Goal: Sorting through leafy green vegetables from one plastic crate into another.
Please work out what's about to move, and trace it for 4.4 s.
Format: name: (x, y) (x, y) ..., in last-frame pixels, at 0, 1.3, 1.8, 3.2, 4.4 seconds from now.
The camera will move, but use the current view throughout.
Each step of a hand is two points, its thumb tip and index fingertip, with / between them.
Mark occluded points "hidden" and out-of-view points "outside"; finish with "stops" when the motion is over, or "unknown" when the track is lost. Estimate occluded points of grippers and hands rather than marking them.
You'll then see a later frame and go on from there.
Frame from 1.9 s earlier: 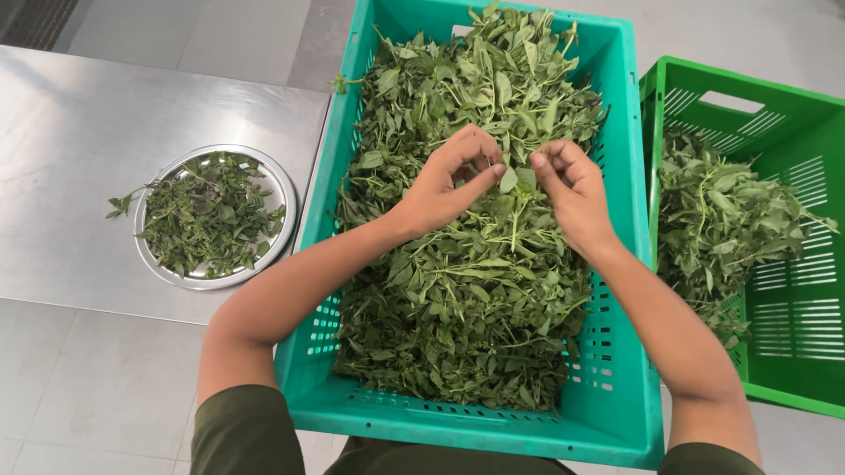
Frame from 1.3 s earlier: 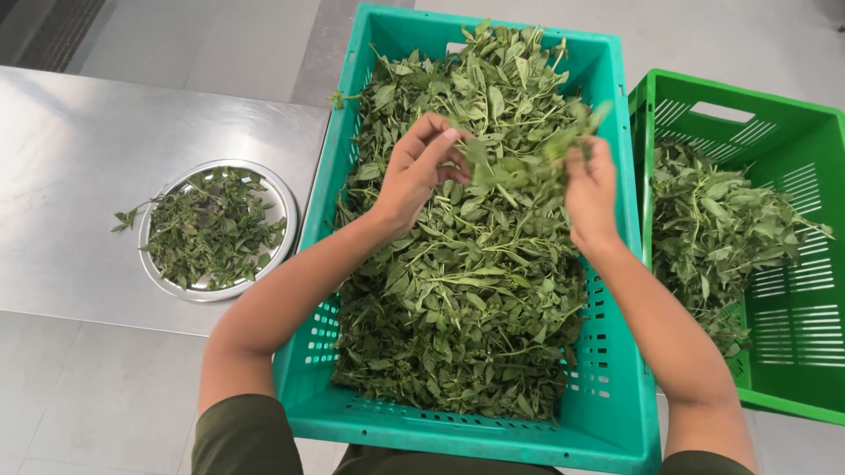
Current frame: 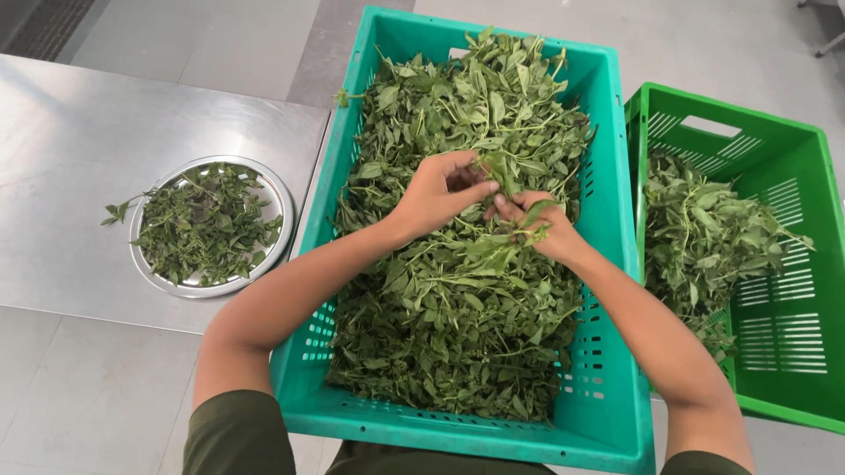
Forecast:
leafy green sprig: (508, 198) (757, 196) hidden hidden hidden
leafy green sprig: hidden hidden hidden (502, 195) (739, 165)
left hand: (491, 189)/(486, 184) (456, 358)/(451, 332) (479, 297)/(470, 274) (493, 215)/(491, 192) (472, 326)/(486, 319)
right hand: (496, 201)/(490, 221) (763, 220)/(823, 218) (552, 172)/(559, 156) (510, 173)/(504, 178) (722, 196)/(736, 192)

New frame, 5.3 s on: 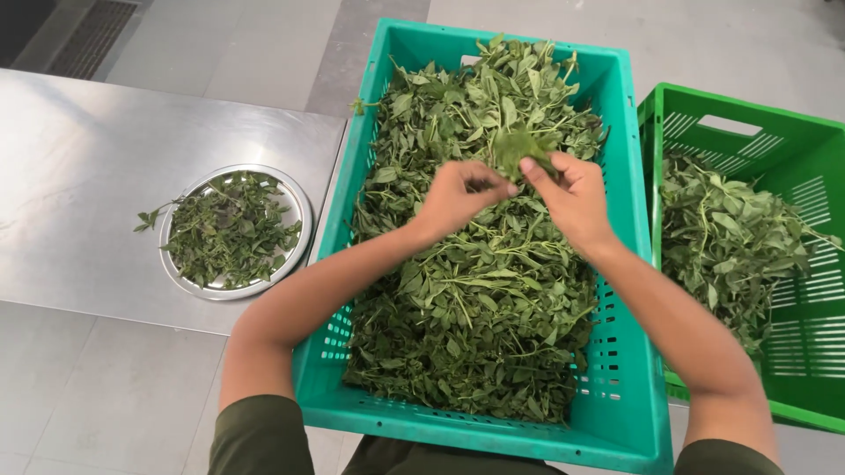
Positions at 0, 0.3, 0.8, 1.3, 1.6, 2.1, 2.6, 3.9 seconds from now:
leafy green sprig: (523, 150) (515, 167) (503, 206) hidden hidden hidden hidden hidden
leafy green sprig: hidden hidden hidden hidden hidden (511, 165) (500, 170) (727, 157)
left hand: (510, 189)/(506, 189) (497, 175)/(488, 170) (467, 144)/(466, 144) (452, 277)/(465, 266) (475, 209)/(469, 204) (472, 165)/(470, 165) (476, 173)/(485, 167) (473, 198)/(458, 195)
right hand: (520, 175)/(515, 164) (519, 181)/(512, 175) (514, 201)/(516, 198) (709, 187)/(767, 170) (535, 195)/(538, 168) (527, 162)/(515, 154) (507, 171)/(528, 133) (713, 166)/(741, 161)

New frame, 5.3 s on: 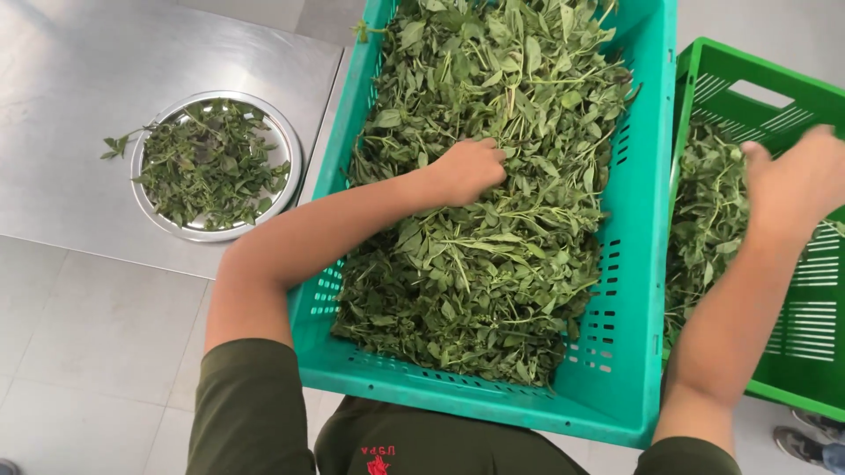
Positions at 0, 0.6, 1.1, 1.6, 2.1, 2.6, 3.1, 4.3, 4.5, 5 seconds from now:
leafy green sprig: hidden (527, 200) (521, 173) (539, 159) (543, 171) (549, 151) (518, 189) (790, 125) hidden hidden
left hand: (483, 190)/(491, 182) (516, 166)/(523, 158) (512, 140)/(518, 129) (508, 133)/(514, 129) (514, 132)/(519, 109) (512, 169)/(531, 155) (512, 188)/(513, 175) (502, 148)/(493, 146) (498, 182)/(505, 154) (488, 196)/(494, 191)
right hand: (753, 143)/(799, 146) (546, 170)/(544, 159) (674, 160)/(710, 146) (558, 161)/(556, 139) (565, 183)/(547, 142) (542, 167)/(539, 154) (527, 184)/(536, 189) (791, 168)/(802, 168) (692, 199)/(736, 205) (536, 162)/(507, 140)

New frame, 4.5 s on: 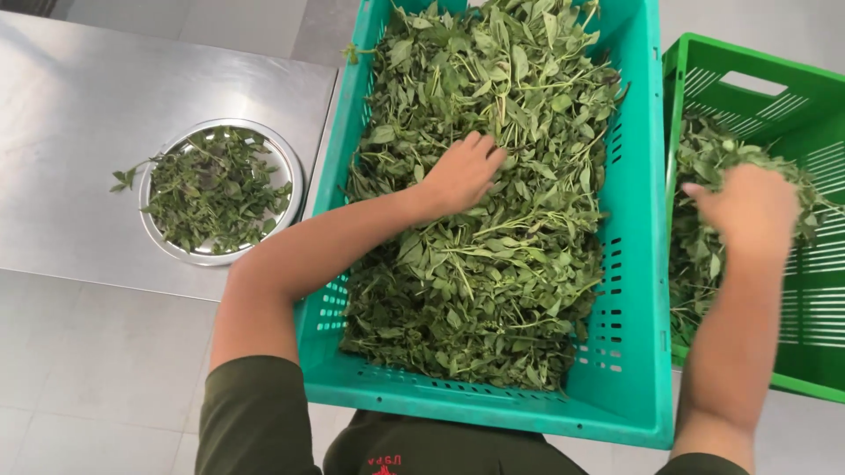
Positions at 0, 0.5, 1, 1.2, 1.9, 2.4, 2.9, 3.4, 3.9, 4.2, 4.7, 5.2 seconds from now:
leafy green sprig: hidden (506, 142) (489, 111) (509, 102) (530, 112) (519, 118) (562, 115) (543, 100) (532, 188) (597, 154) (581, 89) (620, 76)
left hand: (493, 186)/(498, 158) (483, 200)/(489, 195) (463, 98)/(465, 70) (483, 119)/(477, 113) (508, 133)/(500, 126) (515, 145)/(497, 140) (480, 244)/(494, 246) (513, 128)/(496, 109) (514, 199)/(508, 197) (481, 278)/(485, 286) (519, 223)/(506, 211) (516, 209)/(501, 199)
right hand: (687, 193)/(732, 196) (530, 164)/(500, 144) (505, 135)/(508, 138) (521, 125)/(506, 117) (541, 122)/(544, 129) (524, 139)/(532, 138) (583, 94)/(578, 115) (540, 126)/(537, 112) (535, 198)/(550, 191) (609, 138)/(588, 148) (573, 129)/(587, 72) (606, 100)/(643, 51)

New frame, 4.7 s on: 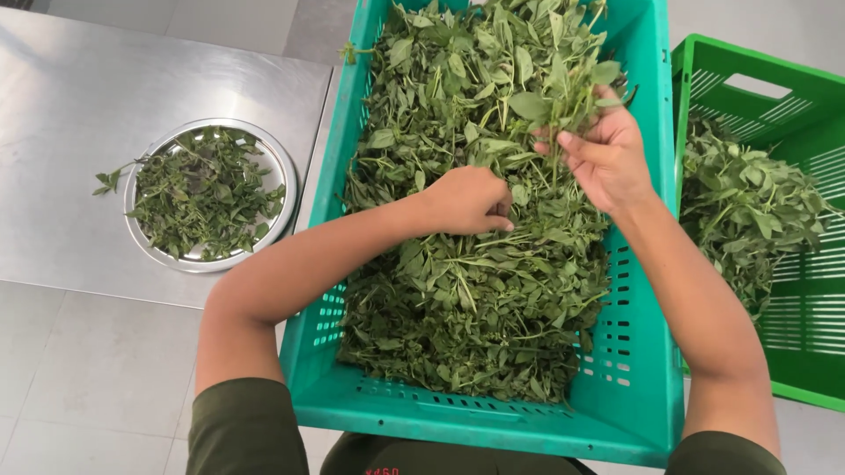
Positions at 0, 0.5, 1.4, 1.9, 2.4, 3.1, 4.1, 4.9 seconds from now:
leafy green sprig: (568, 98) (606, 85) (625, 93) (750, 156) hidden hidden hidden hidden
leafy green sprig: hidden hidden hidden hidden hidden (540, 128) (545, 134) (537, 199)
left hand: (508, 231)/(495, 219) (505, 217)/(490, 207) (535, 234)/(524, 233) (482, 233)/(456, 210) (494, 155)/(482, 152) (508, 102)/(522, 105) (525, 127)/(522, 127) (520, 191)/(515, 195)
right hand: (561, 138)/(574, 80) (593, 108)/(629, 60) (664, 86)/(643, 77) (757, 183)/outside (522, 178)/(517, 144) (566, 139)/(568, 139) (554, 142)/(565, 150) (542, 198)/(539, 202)

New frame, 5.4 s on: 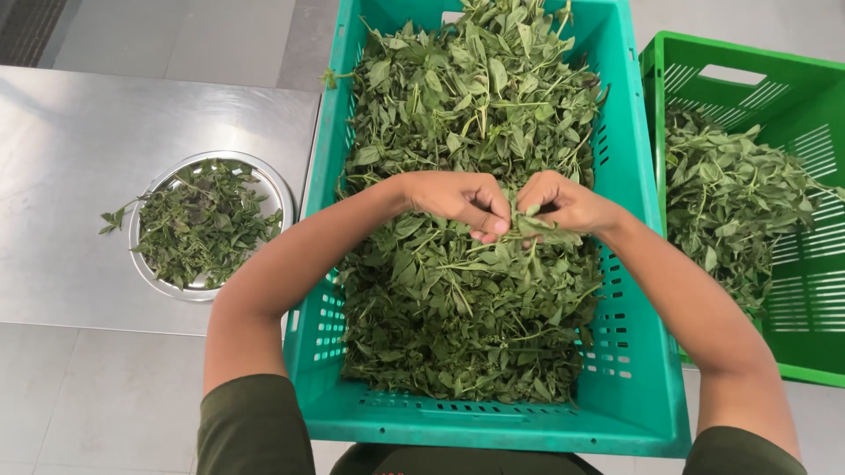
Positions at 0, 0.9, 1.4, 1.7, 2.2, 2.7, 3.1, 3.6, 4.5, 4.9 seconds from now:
leafy green sprig: (533, 230) (563, 103) (528, 136) (542, 121) (528, 145) hidden hidden hidden hidden hidden
leafy green sprig: hidden hidden hidden hidden hidden hidden hidden (482, 224) (531, 137) (525, 145)
left hand: (502, 234)/(480, 244) (528, 233)/(530, 220) (490, 125)/(498, 116) (518, 198)/(513, 206) (500, 214)/(477, 210) (468, 118)/(439, 144) (459, 212)/(452, 195) (457, 149)/(456, 145) (494, 151)/(493, 153) (493, 147)/(495, 147)
right hand: (529, 230)/(538, 235) (560, 101)/(556, 130) (529, 151)/(517, 152) (542, 138)/(541, 139) (528, 164)/(518, 129) unknown

